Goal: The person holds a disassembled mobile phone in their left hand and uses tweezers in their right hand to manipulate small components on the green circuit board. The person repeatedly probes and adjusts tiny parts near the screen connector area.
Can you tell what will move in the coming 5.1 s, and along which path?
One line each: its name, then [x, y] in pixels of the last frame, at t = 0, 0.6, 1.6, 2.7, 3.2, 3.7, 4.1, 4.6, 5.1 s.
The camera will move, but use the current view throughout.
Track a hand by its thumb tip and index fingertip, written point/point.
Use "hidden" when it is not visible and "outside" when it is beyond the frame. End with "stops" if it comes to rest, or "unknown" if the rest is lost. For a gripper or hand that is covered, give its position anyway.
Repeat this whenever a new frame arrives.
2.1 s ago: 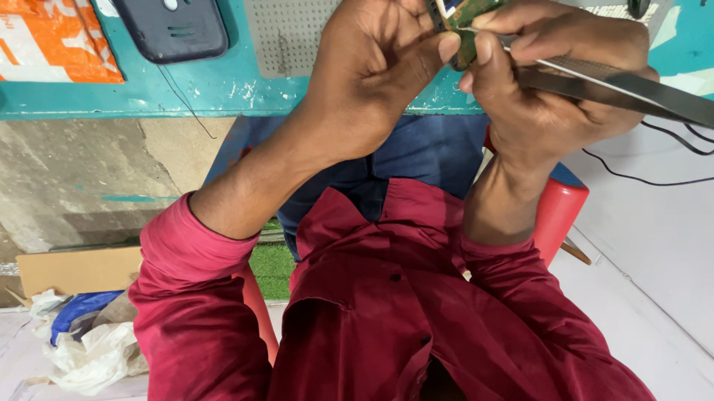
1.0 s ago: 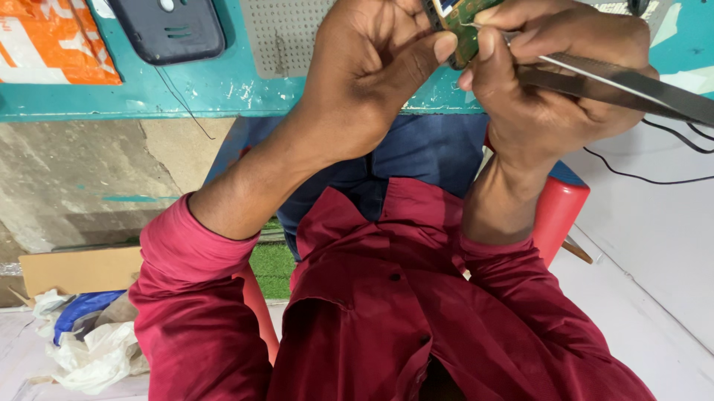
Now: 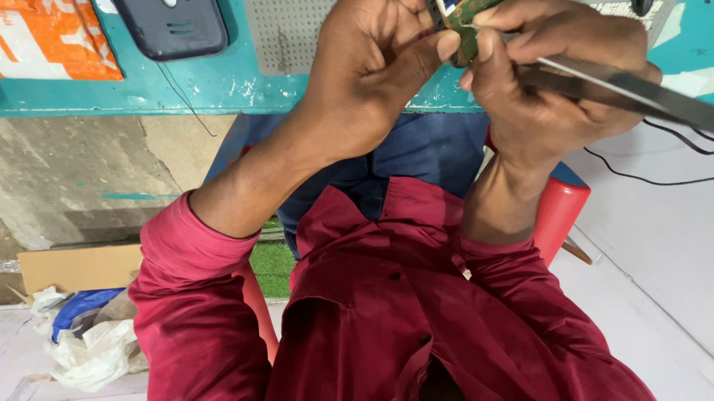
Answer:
disassembled phone with green circuit board: [463, 14] [458, 13] [466, 8] [449, 12] stops
metal tweezers: [602, 81] [597, 81] [608, 70] [620, 58] stops
left hand: [452, 36]/[444, 41] [449, 36]/[439, 44] [450, 38]/[443, 23] [454, 38]/outside [456, 43]/outside [458, 38]/outside [458, 35]/outside [458, 37]/outside [450, 44]/outside
right hand: [475, 25]/[540, 23] [471, 27]/[531, 26] [488, 21]/[547, 24] [515, 0]/[577, 6] [514, 1]/[574, 7] outside/[571, 5] [508, 1]/[567, 7] [503, 7]/[564, 12] [506, 6]/[562, 12]

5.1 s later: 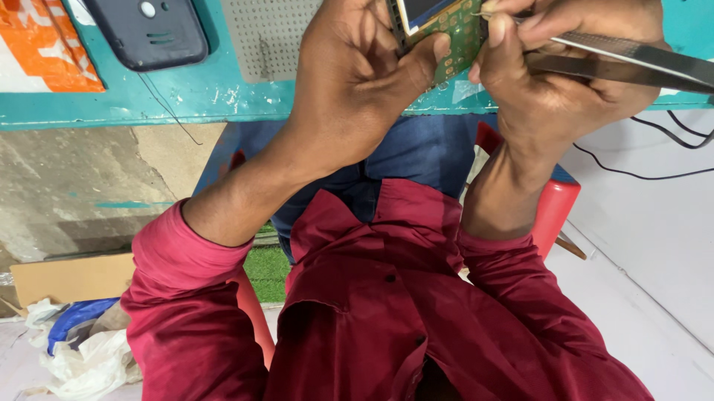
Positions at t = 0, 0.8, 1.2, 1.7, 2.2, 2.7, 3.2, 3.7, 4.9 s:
left hand: [438, 48]/[421, 3] [438, 48]/outside [443, 43]/outside [440, 48]/outside [440, 43]/[417, 2] [442, 43]/[411, 28] [442, 43]/[415, 22] [443, 42]/[412, 27] [441, 43]/[403, 47]
right hand: [491, 10]/[546, 15] [488, 11]/[541, 21] [487, 8]/[538, 19] [486, 4]/[541, 16] [474, 10]/[530, 23] [482, 8]/[531, 23] [470, 13]/[520, 29] stops

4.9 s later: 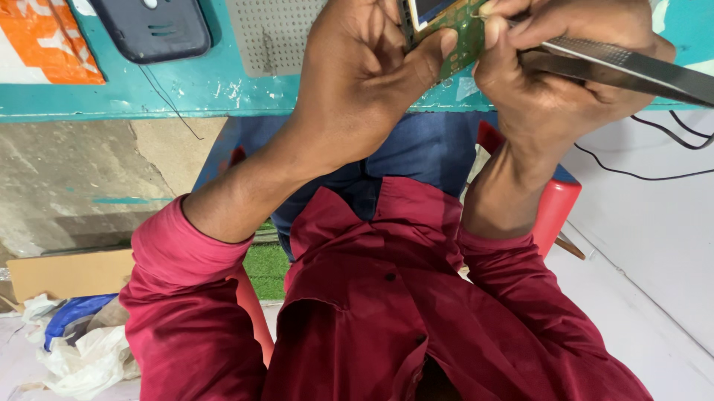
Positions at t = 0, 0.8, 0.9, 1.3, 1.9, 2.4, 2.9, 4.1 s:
metal tweezers: [600, 61] [602, 62] [603, 59] [605, 60] [603, 62] [603, 60] [606, 58] [617, 54]
left hand: [446, 39]/[406, 43] [443, 38]/outside [442, 37]/outside [443, 39]/outside [448, 37]/outside [442, 40]/outside [443, 38]/outside [445, 37]/outside
right hand: [473, 5]/[526, 23] [476, 2]/[526, 20] [479, 3]/[525, 22] outside/[527, 20] [478, 0]/[526, 14] [485, 5]/[527, 27] [479, 3]/[526, 22] outside/[535, 6]

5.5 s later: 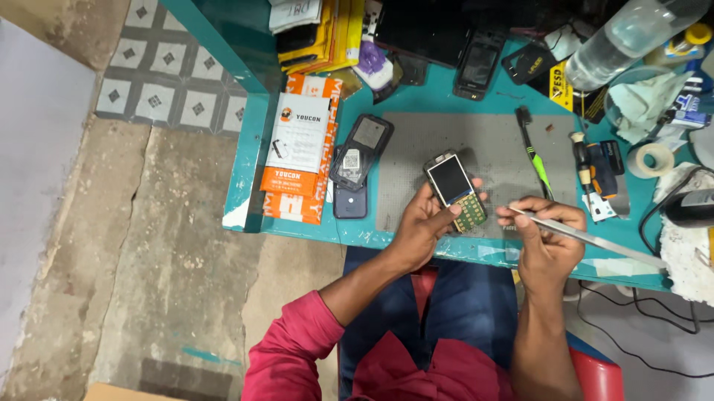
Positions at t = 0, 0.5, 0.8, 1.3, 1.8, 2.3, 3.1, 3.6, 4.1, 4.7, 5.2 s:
disassembled phone with green circuit board: [456, 192] [438, 167] [423, 148] [403, 62] [428, 33] [454, 31] [459, 38] [460, 47] [463, 43] stops
metal tweezers: [582, 236] [558, 211] [540, 187] [565, 113] [582, 79] [598, 88] [574, 114] [562, 112] [568, 105] [584, 98] [589, 106]
left hand: [459, 207]/[459, 172] [442, 180]/[441, 149] [425, 161]/[425, 130] [401, 91]/[400, 43] [412, 57]/[412, 4] [429, 49]/outside [430, 48]/[432, 27] [439, 60]/[440, 41] [445, 60]/[445, 26] [446, 59]/outside [450, 60]/outside
right hand: [520, 216]/[543, 210] [501, 204]/[528, 195] [483, 187]/[507, 176] [481, 108]/[522, 100] [491, 70]/[555, 64] [546, 82]/[586, 58] [491, 85]/[549, 74] [482, 70]/[543, 73] [488, 65]/[551, 69] [494, 52]/[553, 69] [490, 58]/[549, 71]

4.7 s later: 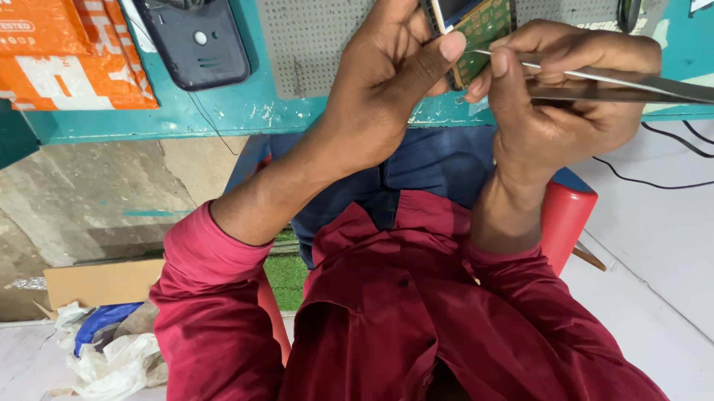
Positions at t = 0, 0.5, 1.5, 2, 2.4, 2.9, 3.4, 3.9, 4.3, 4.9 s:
metal tweezers: [597, 82] [601, 91] [607, 82] [609, 71] [591, 75] [580, 84] [576, 94] [573, 90] [575, 85] [577, 81]
left hand: [455, 45]/outside [458, 45]/outside [461, 47]/outside [440, 43]/outside [443, 35]/outside [444, 38]/[441, 41] [442, 43]/[437, 49] [444, 39]/[422, 69] [441, 38]/[414, 79] [439, 43]/[414, 78]
right hand: [504, 37]/[565, 53] [499, 43]/[561, 55] [502, 35]/[568, 45] [527, 59]/[602, 39] [497, 46]/[584, 40] [483, 44]/[565, 50] [484, 46]/[562, 49] [477, 44]/[553, 52] [472, 41]/[552, 46] [473, 44]/[551, 45]

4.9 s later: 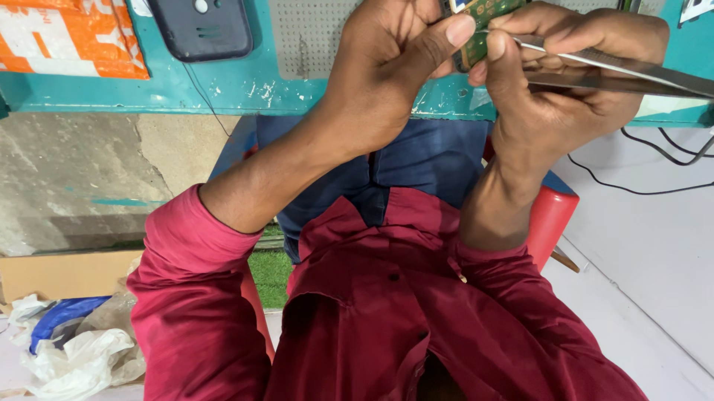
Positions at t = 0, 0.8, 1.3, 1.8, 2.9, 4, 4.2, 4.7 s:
metal tweezers: [597, 69] [599, 68] [595, 72] [590, 71] [588, 76] [601, 87] [596, 85] [600, 81]
left hand: [461, 25]/[430, 61] [458, 20]/[427, 70] [462, 20]/[450, 57] [462, 22]/[460, 67] [460, 18]/[458, 67] [466, 34]/[442, 55] [464, 39]/[448, 44] [462, 38]/[447, 52]
right hand: [495, 28]/[573, 32] [492, 25]/[570, 27] [487, 27]/[559, 32] [485, 23]/[558, 30] [479, 26]/[546, 36] [509, 25]/[580, 42] [505, 23]/[573, 41] [507, 21]/[572, 36]

